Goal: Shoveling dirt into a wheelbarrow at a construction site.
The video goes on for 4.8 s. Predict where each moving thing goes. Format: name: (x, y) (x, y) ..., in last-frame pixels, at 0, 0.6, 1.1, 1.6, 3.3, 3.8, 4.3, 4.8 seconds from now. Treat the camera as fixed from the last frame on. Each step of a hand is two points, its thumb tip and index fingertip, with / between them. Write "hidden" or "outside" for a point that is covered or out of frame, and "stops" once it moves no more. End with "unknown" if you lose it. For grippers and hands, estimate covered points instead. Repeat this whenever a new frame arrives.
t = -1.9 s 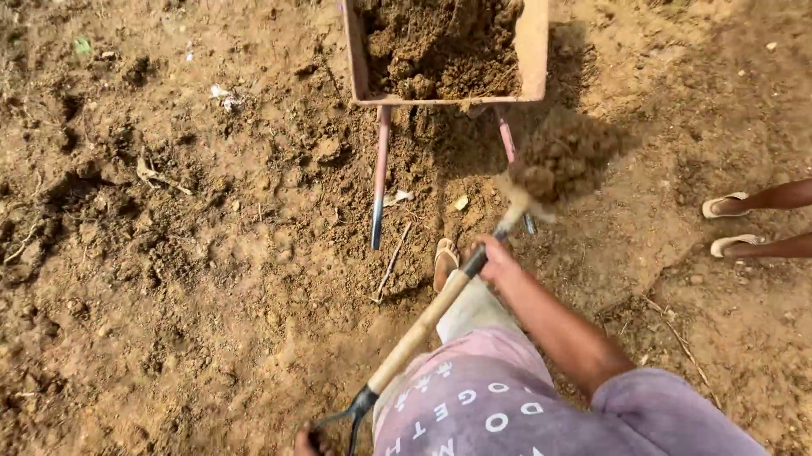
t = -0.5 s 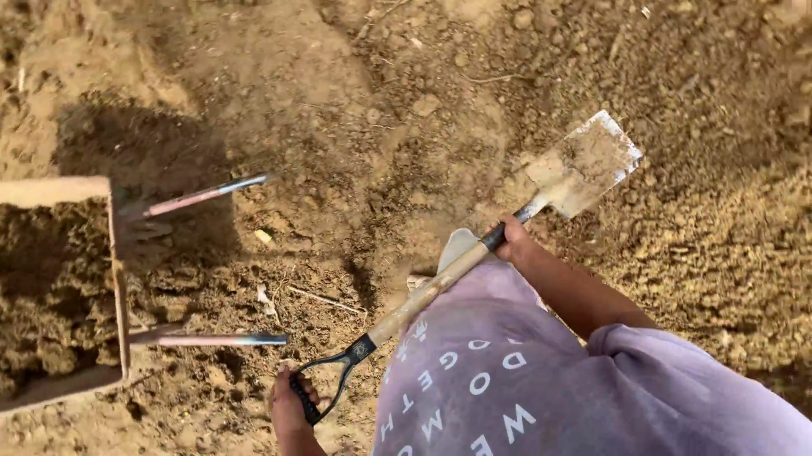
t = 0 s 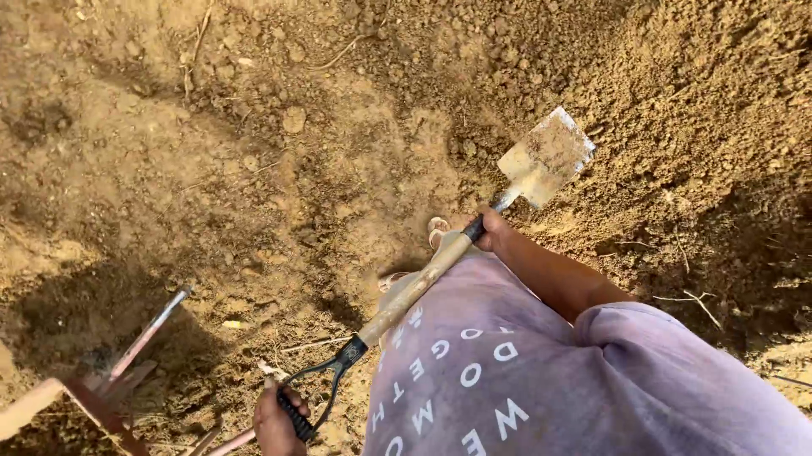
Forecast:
wooden-shafted shovel with black D-grip: (444, 260) (397, 221) (354, 161) (404, 106) (473, 89) (489, 69) (531, 40) (535, 35)
left hand: (269, 382)/(285, 392) (201, 308)/(211, 328) (144, 241)/(166, 256) (258, 108)/(265, 116) unknown
right hand: (476, 207)/(474, 212) (426, 186)/(423, 190) (380, 134)/(378, 137) (445, 96)/(437, 99) (533, 56)/(513, 66) (546, 47)/(526, 52) (600, 4)/(576, 11) outside

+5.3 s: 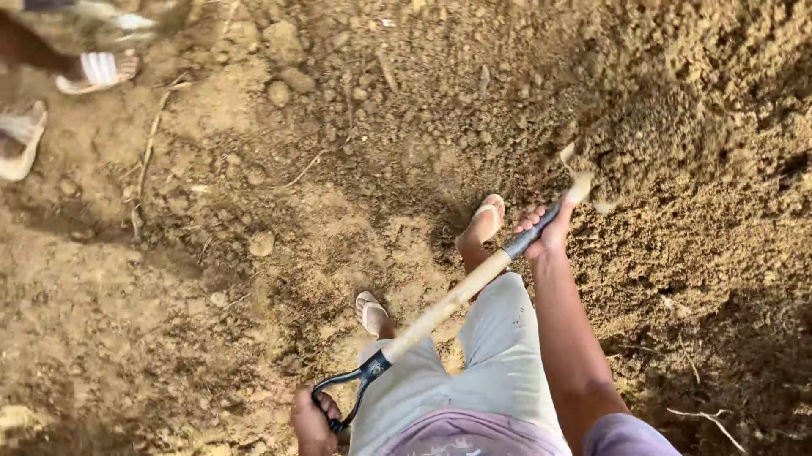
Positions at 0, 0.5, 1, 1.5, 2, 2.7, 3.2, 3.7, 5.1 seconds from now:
wooden-shafted shovel with black D-grip: (485, 274) (440, 413) outside outside outside outside outside outside (367, 292)
left hand: (307, 385)/(315, 399) outside outside outside unknown
right hand: (575, 198)/(544, 215) (508, 313)/(485, 334) (461, 379)/(451, 405) outside outside outside (392, 447)/outside (503, 407)/(503, 420) (402, 217)/(397, 223)

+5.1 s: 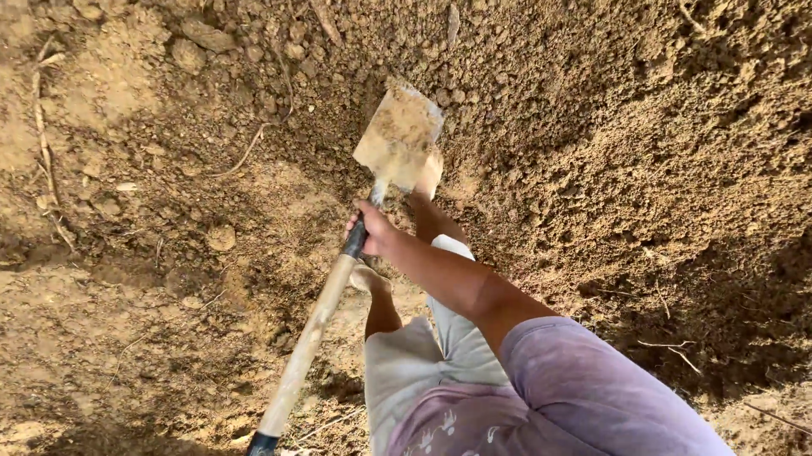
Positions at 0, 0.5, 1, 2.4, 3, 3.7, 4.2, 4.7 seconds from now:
wooden-shafted shovel with black D-grip: (332, 289) (349, 192) (358, 178) (515, 59) (485, 165) (448, 398) outside outside
right hand: (357, 199)/(353, 206) (390, 114)/(391, 123) (412, 92)/(406, 96) outside/(551, 9) (556, 73)/(539, 104) (513, 343)/(501, 360) (497, 402)/(497, 419) outside

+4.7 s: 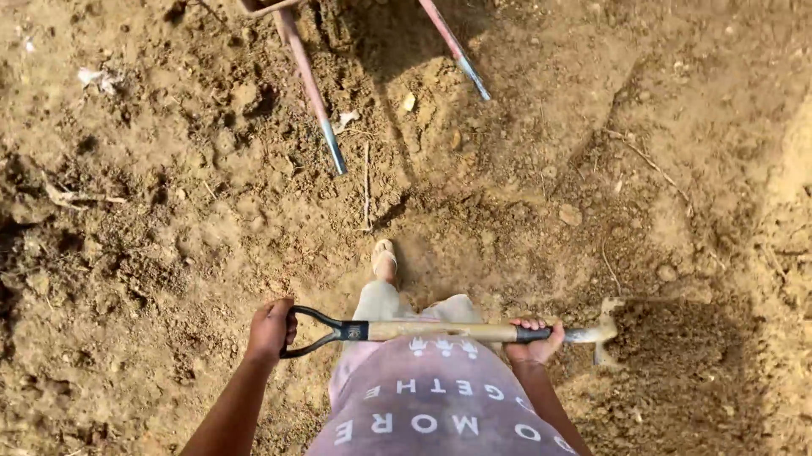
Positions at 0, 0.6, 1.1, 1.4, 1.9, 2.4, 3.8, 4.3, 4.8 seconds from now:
wooden-shafted shovel with black D-grip: (488, 332) (382, 139) (389, 92) (454, 188) (467, 298) (519, 397) (558, 353) (530, 337) (545, 386)
left hand: (292, 306)/(293, 322) (290, 298)/(300, 306) (273, 263)/(287, 263) (233, 209)/(243, 219) unknown
right hand: (564, 324)/(546, 330) (392, 74)/(395, 85) (403, 35)/(403, 43) (508, 160)/(500, 171) (530, 326)/(516, 324) (537, 432)/(525, 422) (567, 398)/(564, 390) (556, 377)/(552, 373) (572, 426)/(569, 423)

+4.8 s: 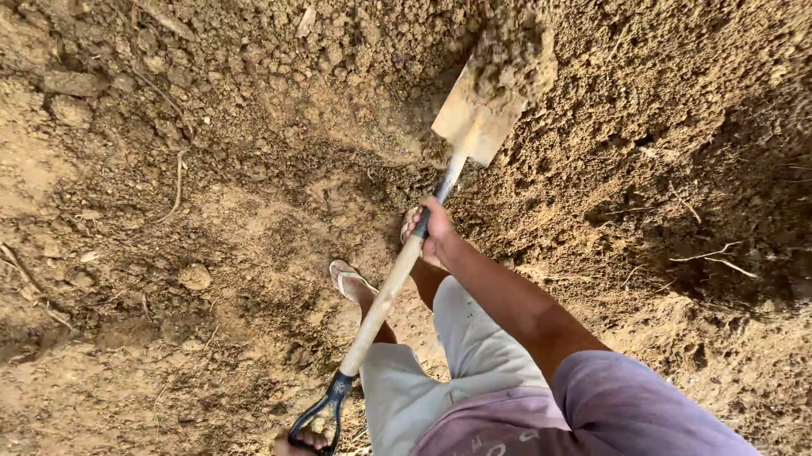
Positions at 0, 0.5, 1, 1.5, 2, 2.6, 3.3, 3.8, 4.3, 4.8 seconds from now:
wooden-shafted shovel with black D-grip: (405, 262) (466, 198) (481, 202) (463, 283) (450, 409) outside outside outside outside outside
left hand: (280, 419)/(300, 428) (319, 370)/(337, 380) (352, 364)/(369, 373) (328, 422)/(344, 427) outside outside outside outside outside outside
right hand: (422, 201)/(423, 211) (496, 110)/(497, 122) (516, 105)/(515, 119) (498, 192)/(495, 210) (457, 290)/(460, 309) outside outside outside outside (471, 386)/(468, 393)

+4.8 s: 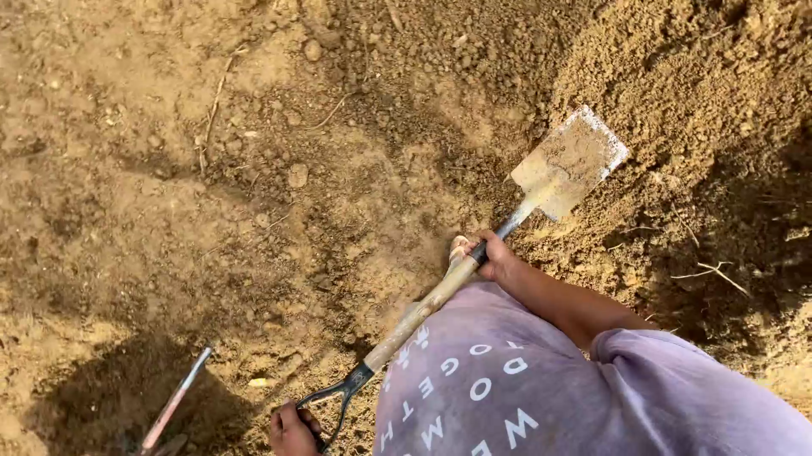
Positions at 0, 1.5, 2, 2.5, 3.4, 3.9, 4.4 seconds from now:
wooden-shafted shovel with black D-grip: (455, 277) (483, 98) (514, 75) (556, 39) (573, 28) (510, 112) (470, 222)
right hand: (479, 231)/(474, 238) (539, 60)/(530, 67) (553, 42)/(549, 50) (603, 4)/(599, 12) outside (572, 54)/(566, 62) (512, 153)/(510, 163)

